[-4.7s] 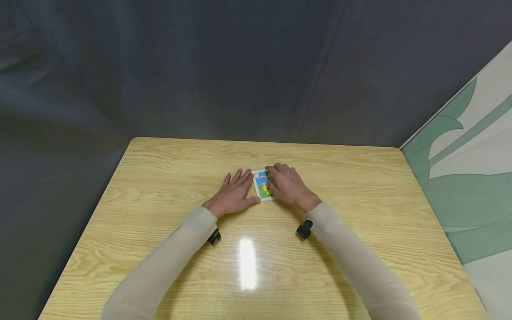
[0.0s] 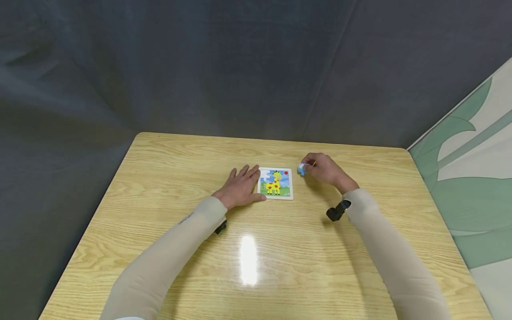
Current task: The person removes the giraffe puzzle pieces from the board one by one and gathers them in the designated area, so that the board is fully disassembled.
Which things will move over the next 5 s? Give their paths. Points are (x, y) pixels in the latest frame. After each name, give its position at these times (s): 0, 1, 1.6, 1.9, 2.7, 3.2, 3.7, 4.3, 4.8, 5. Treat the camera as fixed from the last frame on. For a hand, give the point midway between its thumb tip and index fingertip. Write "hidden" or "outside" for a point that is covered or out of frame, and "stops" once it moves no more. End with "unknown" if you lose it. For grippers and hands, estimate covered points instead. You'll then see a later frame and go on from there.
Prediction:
right hand: (309, 167) (310, 169) (310, 169) (304, 166) (289, 174) (283, 174) stops

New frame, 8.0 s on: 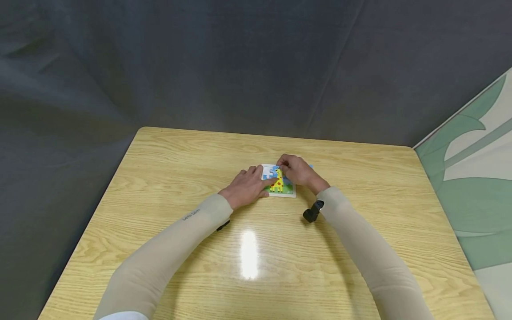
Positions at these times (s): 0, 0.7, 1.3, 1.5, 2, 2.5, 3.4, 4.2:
giraffe head puzzle piece: (278, 171) (278, 170) (278, 170) (278, 170) (279, 171) (285, 175) (303, 168) (321, 167)
right hand: (285, 167) (285, 167) (283, 167) (283, 166) (283, 164) (289, 168) (311, 163) (330, 164)

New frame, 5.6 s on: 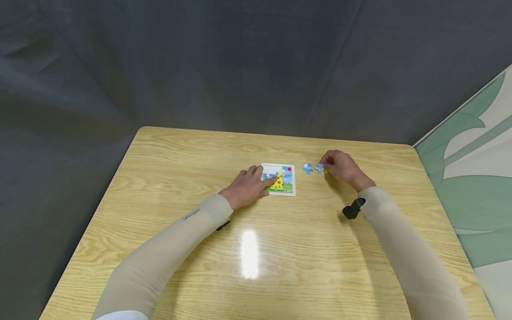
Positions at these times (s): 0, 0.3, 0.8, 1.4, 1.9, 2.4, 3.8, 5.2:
blue puzzle piece with red dot: (289, 171) (289, 171) (289, 171) (289, 171) (289, 171) (288, 170) (287, 169) (305, 171)
right hand: (328, 166) (329, 166) (322, 165) (304, 167) (296, 171) (295, 172) (292, 169) (311, 170)

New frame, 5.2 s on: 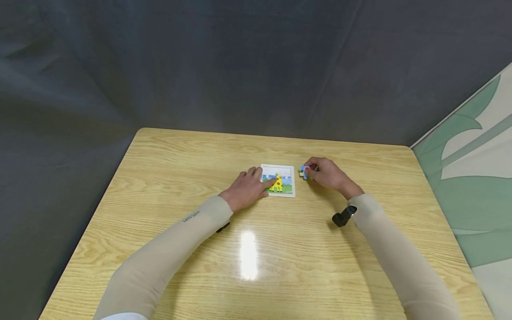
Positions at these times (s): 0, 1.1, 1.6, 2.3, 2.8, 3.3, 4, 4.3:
blue puzzle piece with red dot: (305, 172) (331, 170) (339, 172) (335, 173) hidden hidden (335, 173) (335, 173)
right hand: (310, 171) (337, 168) (344, 170) (341, 171) (333, 168) (313, 166) (284, 176) (276, 179)

